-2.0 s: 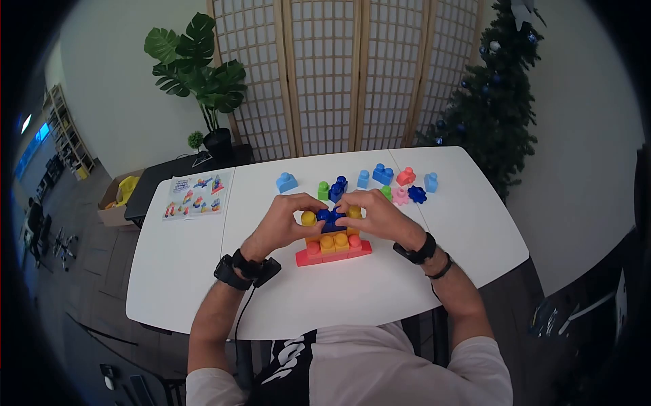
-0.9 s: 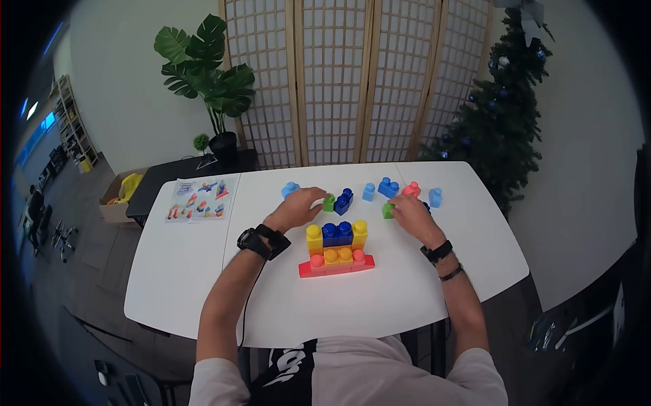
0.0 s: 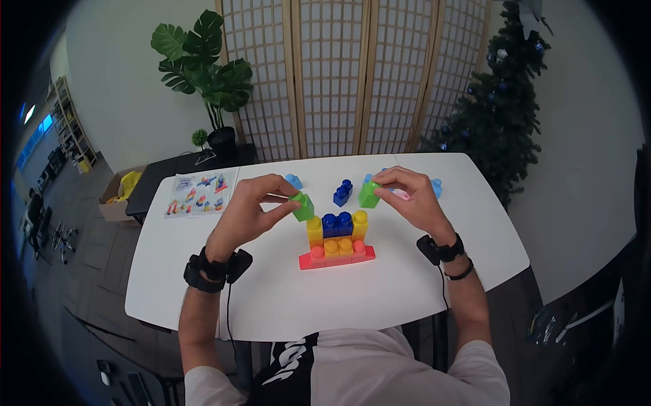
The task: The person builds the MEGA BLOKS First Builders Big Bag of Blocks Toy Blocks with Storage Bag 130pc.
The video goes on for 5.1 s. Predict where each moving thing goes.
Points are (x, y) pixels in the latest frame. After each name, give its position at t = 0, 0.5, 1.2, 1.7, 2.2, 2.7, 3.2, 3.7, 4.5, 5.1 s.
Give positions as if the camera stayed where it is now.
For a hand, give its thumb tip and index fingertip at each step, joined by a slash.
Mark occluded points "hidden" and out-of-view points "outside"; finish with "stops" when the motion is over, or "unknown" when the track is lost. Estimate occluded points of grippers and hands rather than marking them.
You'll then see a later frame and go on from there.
green single-stud block: (303, 207) (315, 220) stops
green single-stud block: (369, 195) (359, 216) (361, 214) (361, 214) (361, 214) (361, 214) (360, 219) (361, 216) stops
dark blue single-stud block: (341, 196) (341, 196) (340, 199) (312, 188) (330, 213) (331, 215) stops
dark blue single-stud block: (347, 186) (347, 186) (346, 190) (354, 200) (352, 194) (347, 213) (347, 216) stops
blue two-stud block: (388, 180) (388, 180) (388, 180) (388, 180) (388, 180) (388, 180) (388, 180) (388, 180) (386, 178) (344, 177)
left hand: (297, 202)/(294, 194) (314, 220)/(311, 209) (332, 208)/(335, 187) (312, 190)/(308, 175) (332, 221)/(329, 202) (334, 227)/(331, 206) (334, 226)/(324, 211) (332, 232)/(324, 215) (296, 196)/(295, 174) (333, 196)/(331, 169)
right hand: (377, 188)/(374, 181) (364, 213)/(361, 203) (351, 194)/(341, 180) (357, 199)/(355, 190) (360, 187)/(358, 177) (342, 224)/(341, 203) (342, 228)/(340, 204) (340, 225)/(338, 197) (382, 179)/(389, 174) (338, 191)/(341, 169)

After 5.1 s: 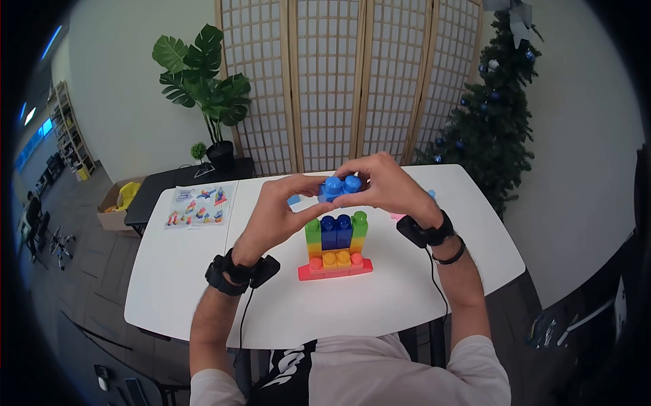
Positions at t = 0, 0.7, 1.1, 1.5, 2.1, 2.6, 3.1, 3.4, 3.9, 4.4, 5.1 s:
block tower with red base: (336, 252) (336, 252) (337, 250) (336, 247) (319, 228) stops
green single-stud block: (313, 229) (313, 229) (314, 227) (315, 228) (300, 203) stops
green single-stud block: (360, 223) (360, 223) (361, 220) (362, 223) (341, 201) stops
dark blue single-stud block: (329, 227) (329, 227) (331, 235) (331, 235) (314, 213) stops
dark blue single-stud block: (344, 226) (344, 226) (346, 238) (346, 233) (328, 211) stops
blue two-stud block: (341, 189) (337, 214) (337, 217) (337, 217) (318, 199) stops
light blue wide rounded block: (294, 199) (294, 199) (294, 199) (294, 199) (294, 199) (292, 183) (321, 160) (319, 178) (317, 184) stops
light blue single-stud block: (365, 194) (365, 194) (365, 194) (365, 194) (364, 196) (367, 202) (367, 202) (367, 200) (367, 197) (323, 150) (317, 168)
left hand: (330, 207)/(328, 182) (329, 230)/(327, 208) (330, 238)/(327, 222) (326, 249)/(325, 233) (272, 179)/(278, 172) (291, 189)/(286, 180) (317, 174)/(316, 157) (317, 193)/(315, 177) (316, 196)/(315, 180) (319, 203)/(319, 189) (318, 204)/(319, 188)
right hand: (335, 202)/(337, 181) (340, 229)/(338, 206) (337, 239)/(333, 209) (366, 179)/(365, 166) (363, 202)/(360, 191) (355, 182)/(357, 167) (327, 171)/(322, 147) (326, 189)/(327, 180) (360, 195)/(366, 179) (322, 154)/(316, 131) (314, 184)/(305, 150)

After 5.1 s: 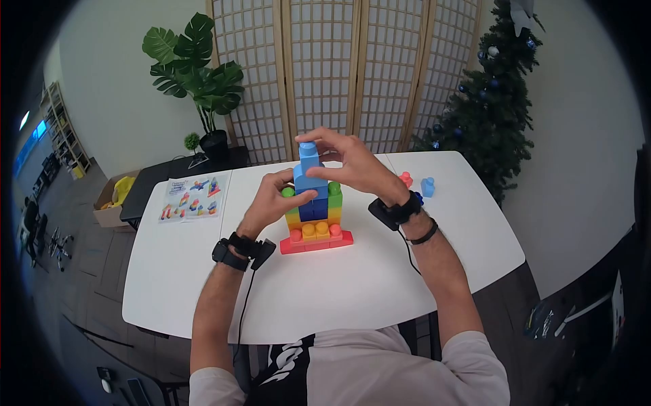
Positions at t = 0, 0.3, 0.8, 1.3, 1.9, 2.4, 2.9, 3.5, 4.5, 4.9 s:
block tower with red base: (314, 216) (315, 215) (314, 215) (314, 215) (314, 215) (314, 213) (315, 211) (325, 198) stops
blue two-stud block: (314, 194) (314, 194) (315, 194) (315, 194) (326, 177) stops
light blue wide rounded block: (309, 178) (309, 177) (310, 177) (310, 177) (325, 160) stops
light blue single-stud block: (309, 156) (309, 153) (309, 154) (309, 155) (325, 138) stops
light blue block with peg: (428, 187) (428, 187) (428, 187) (428, 187) (428, 187) (429, 187) (431, 192) (360, 198) (317, 212) (317, 212)
left hand: (312, 193)/(313, 177) (313, 192)/(314, 178) (314, 194)/(313, 180) (314, 195)/(313, 179) (315, 202)/(311, 185) (316, 202)/(312, 186) (295, 250)/(296, 216) (306, 239)/(307, 213) stops
right hand: (308, 173)/(297, 138) (306, 177)/(299, 136) (307, 176)/(304, 140) (309, 177)/(308, 143) (399, 163)/(399, 156) (432, 181)/(428, 172) (435, 185)/(441, 179) (366, 190)/(375, 186) (342, 193)/(345, 193) (404, 173)/(406, 172)

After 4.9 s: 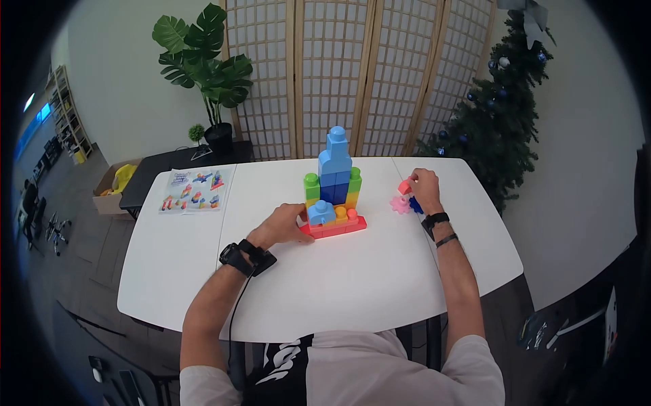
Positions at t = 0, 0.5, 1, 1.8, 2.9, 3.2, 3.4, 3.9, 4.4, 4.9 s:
coral block with peg: (406, 187) (394, 194) (343, 208) (346, 203) stops
dark blue gear: (415, 205) (415, 205) (415, 205) hidden hidden (415, 210) (415, 212) (387, 202) (339, 220) (327, 221)
pink gear: (400, 205) (400, 205) (400, 205) (397, 206) (385, 220) stops
right hand: (409, 178)/(412, 177) (397, 180)/(403, 178) (343, 200)/(352, 200) (403, 203)/(401, 199) (395, 208)/(399, 201) (423, 203)/(420, 199) (423, 204)/(419, 201) (390, 205)/(395, 194) (343, 230)/(353, 222) (330, 232)/(340, 226)

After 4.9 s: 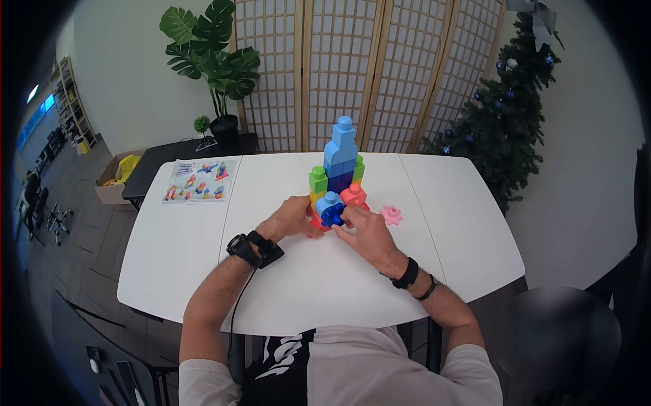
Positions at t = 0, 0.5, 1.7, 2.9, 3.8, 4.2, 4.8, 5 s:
pink gear: (392, 215) (392, 215) (392, 215) (369, 209) (359, 204) stops
right hand: (336, 226)/(346, 219) (339, 224)/(348, 217) (336, 214)/(351, 223) (371, 217)/(381, 209) (362, 211)/(368, 203) stops

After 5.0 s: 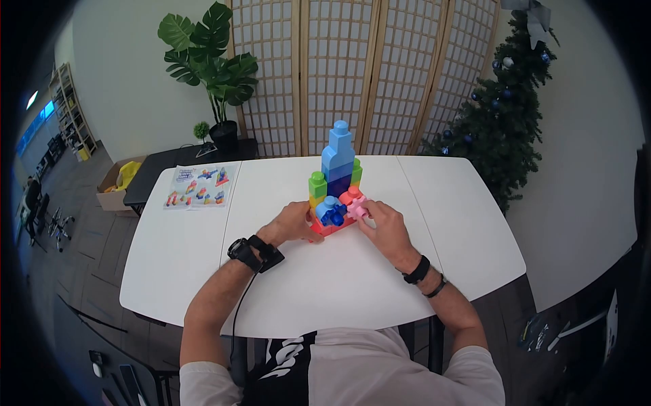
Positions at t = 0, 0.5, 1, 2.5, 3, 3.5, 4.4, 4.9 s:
left hand: (319, 238)/(310, 218) (328, 231)/(330, 198) (326, 229)/(328, 200) (321, 224)/(326, 191) (322, 223)/(329, 194) (318, 203)/(318, 163) (330, 192)/(331, 180) (331, 193)/(331, 183)
right hand: (360, 216)/(365, 207) (360, 214)/(363, 204) (359, 211)/(364, 205) (362, 226)/(355, 194) (357, 226)/(353, 197) (371, 191)/(368, 165) (352, 192)/(349, 179) (343, 173)/(342, 155)

